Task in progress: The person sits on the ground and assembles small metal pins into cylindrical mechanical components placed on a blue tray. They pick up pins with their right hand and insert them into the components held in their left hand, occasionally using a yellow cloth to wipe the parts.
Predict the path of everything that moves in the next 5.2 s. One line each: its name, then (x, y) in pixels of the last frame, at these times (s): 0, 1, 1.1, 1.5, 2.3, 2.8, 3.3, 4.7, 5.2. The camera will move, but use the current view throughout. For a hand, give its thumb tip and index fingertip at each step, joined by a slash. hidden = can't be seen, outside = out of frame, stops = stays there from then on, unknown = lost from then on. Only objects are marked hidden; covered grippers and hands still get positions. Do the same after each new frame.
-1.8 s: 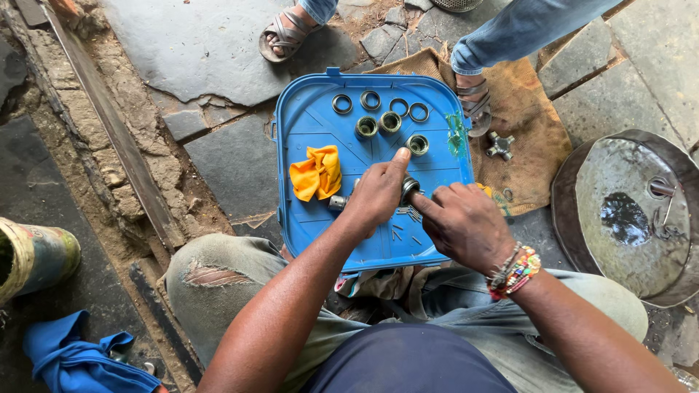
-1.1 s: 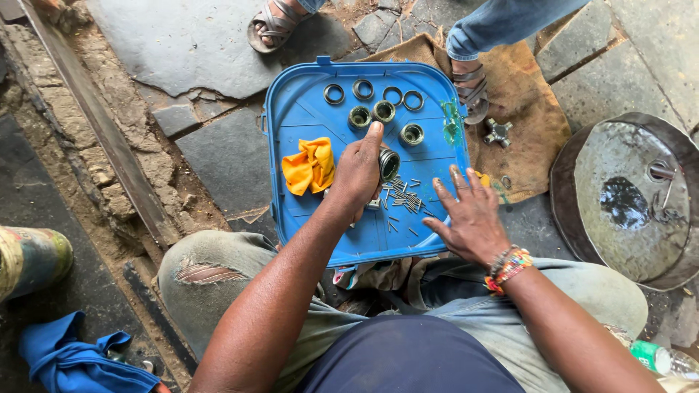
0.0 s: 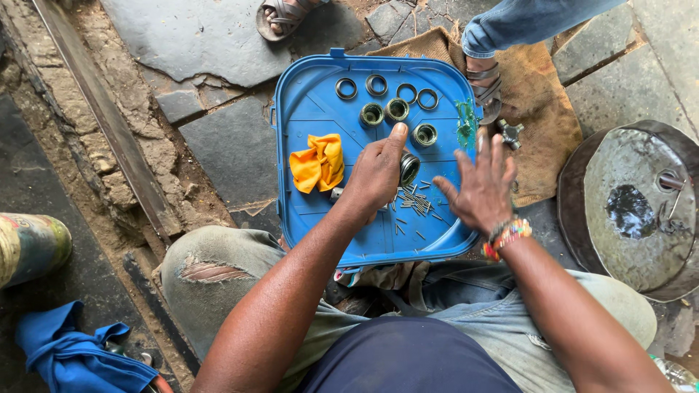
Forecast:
cylindrical metal bearing cup: (407, 168) (406, 170) (406, 172) (411, 180) (411, 180) (410, 179) (418, 191) (413, 183) (410, 173)
left hand: (400, 127)/(407, 165) (400, 128)/(409, 167) (401, 130)/(411, 169) (409, 141)/(405, 181) (406, 139)/(403, 175) (407, 140)/(401, 180) (418, 149)/(409, 187) (413, 148)/(413, 185) (406, 133)/(410, 170)
right hand: (435, 178)/(459, 148) (458, 190)/(453, 185) (457, 192)/(451, 187) (436, 192)/(432, 187) (428, 185)/(427, 177) (444, 209)/(439, 200) (428, 196)/(428, 186) (441, 213)/(440, 192) (439, 163)/(465, 128)

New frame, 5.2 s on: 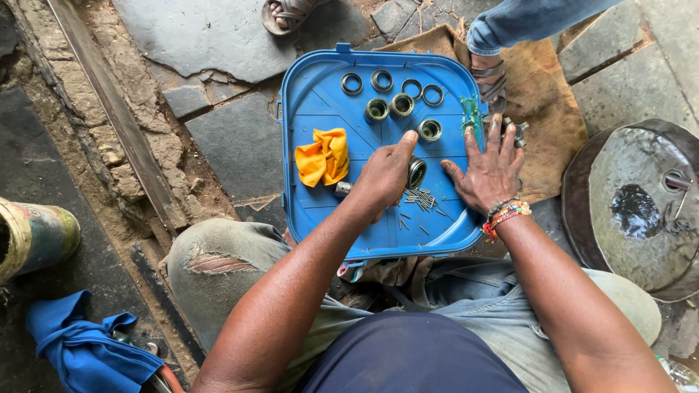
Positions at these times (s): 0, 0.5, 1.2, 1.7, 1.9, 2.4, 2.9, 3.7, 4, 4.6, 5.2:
cylindrical metal bearing cup: (415, 172) (416, 172) (420, 152) (407, 152) (404, 152) (408, 155) (411, 161) (421, 186) stops
left hand: (413, 132)/(416, 169) (413, 132)/(417, 168) (410, 125)/(425, 149) (394, 114)/(409, 151) (390, 115)/(407, 152) (393, 118)/(408, 154) (399, 124)/(410, 167) (425, 146)/(410, 190) (426, 146)/(413, 186) (427, 150)/(412, 189) (423, 149)/(408, 189)
right hand: (443, 163)/(470, 129) (445, 157)/(464, 123) (464, 194)/(465, 173) (469, 192)/(457, 173) (441, 204)/(429, 180) (441, 199)/(429, 178) (458, 181)/(454, 177) (433, 206)/(428, 191) (436, 208)/(431, 189) (434, 218)/(426, 195) (430, 218)/(422, 196)

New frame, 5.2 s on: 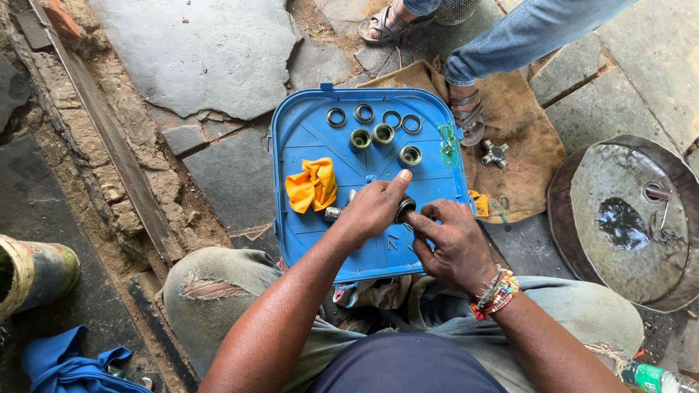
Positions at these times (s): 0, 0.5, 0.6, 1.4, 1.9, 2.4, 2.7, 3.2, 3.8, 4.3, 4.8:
cylindrical metal bearing cup: (404, 209) (404, 218) (405, 219) (395, 195) (375, 185) (375, 176) (379, 176) (369, 180) (323, 156) (307, 166) (303, 169)
left hand: (407, 172)/(396, 209) (410, 184)/(400, 216) (409, 189)/(398, 218) (388, 158)/(394, 199) (359, 144)/(378, 180) (358, 141)/(376, 173) (361, 140)/(380, 173) (349, 150)/(367, 183) (295, 134)/(325, 161) (279, 148)/(310, 165) (273, 146)/(296, 165)
right hand: (417, 236)/(407, 216) (411, 242)/(408, 228) (415, 245)/(410, 229) (444, 221)/(440, 202) (419, 204)/(442, 170) (427, 183)/(441, 160) (422, 226)/(419, 199) (464, 165)/(454, 130) (461, 152)/(437, 125) (462, 149)/(437, 131) (471, 148)/(446, 123)

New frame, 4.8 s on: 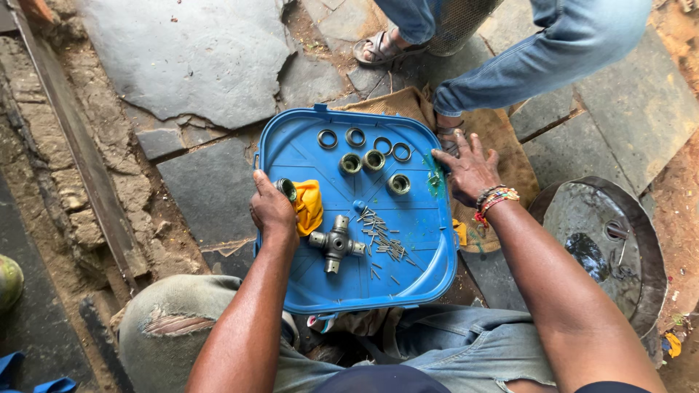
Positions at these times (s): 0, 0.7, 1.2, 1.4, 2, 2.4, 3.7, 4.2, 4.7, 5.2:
cylindrical metal bearing cup: (284, 190) (283, 186) (282, 186) (282, 186) (282, 187) (282, 188) (375, 224) (378, 233) (375, 233) (366, 211)
left hand: (253, 165)/(276, 184) (253, 167)/(283, 188) (253, 166)/(285, 185) (252, 165)/(283, 185) (252, 167)/(280, 186) (253, 162)/(279, 183) (366, 191)/(375, 226) (380, 207)/(374, 235) (376, 206)/(381, 228) (361, 186)/(372, 200)
right hand: (455, 182)/(433, 154) (423, 197)/(429, 163) (431, 205)/(428, 182) (452, 206)/(430, 187) (450, 225)/(433, 207) (450, 228)/(428, 212) (411, 250)/(402, 233) (392, 264)/(386, 242) (393, 265)/(382, 242) (431, 227)/(446, 197)

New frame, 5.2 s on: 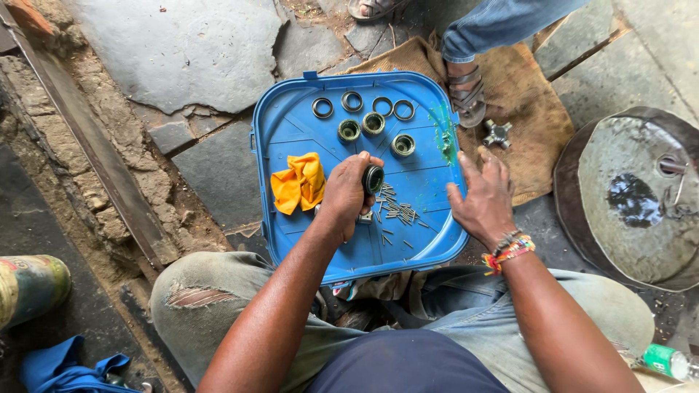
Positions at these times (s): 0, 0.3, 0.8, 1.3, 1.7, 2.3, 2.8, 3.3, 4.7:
cylindrical metal bearing cup: (372, 179) (379, 178) (375, 178) (371, 180) (376, 184) (391, 186) (396, 195) (393, 195) (386, 192)
left hand: (364, 155)/(378, 167) (370, 159)/(384, 166) (366, 149)/(374, 176) (359, 146)/(372, 180) (365, 150)/(375, 186) (385, 160)/(393, 180) (392, 167)/(399, 186) (384, 163)/(396, 185) (375, 162)/(389, 176)
right hand: (449, 187)/(461, 153) (431, 185)/(445, 151) (424, 215)/(416, 190) (418, 223)/(407, 197) (431, 195)/(428, 186) (409, 200)/(407, 197) (401, 195)/(409, 203) (401, 218)/(394, 202) (394, 241)/(387, 207)

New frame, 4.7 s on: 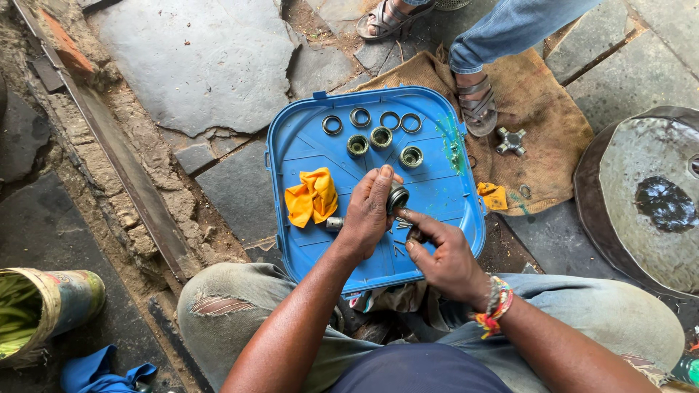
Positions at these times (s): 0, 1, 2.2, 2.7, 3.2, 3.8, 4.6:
cylindrical metal bearing cup: (398, 198) (403, 195) (402, 208) (408, 197) (398, 212) (362, 187) (355, 176)
left hand: (385, 169)/(400, 182) (391, 174)/(411, 177) (391, 184)/(407, 198) (406, 197)/(413, 180) (380, 173)/(403, 200) (345, 163)/(370, 171) (326, 154)/(359, 165)
right hand: (407, 245)/(398, 212) (422, 237)/(396, 194) (412, 232)/(396, 215) (440, 221)/(409, 200) (418, 254)/(402, 218) (475, 195)/(486, 159) (435, 192)/(454, 153)

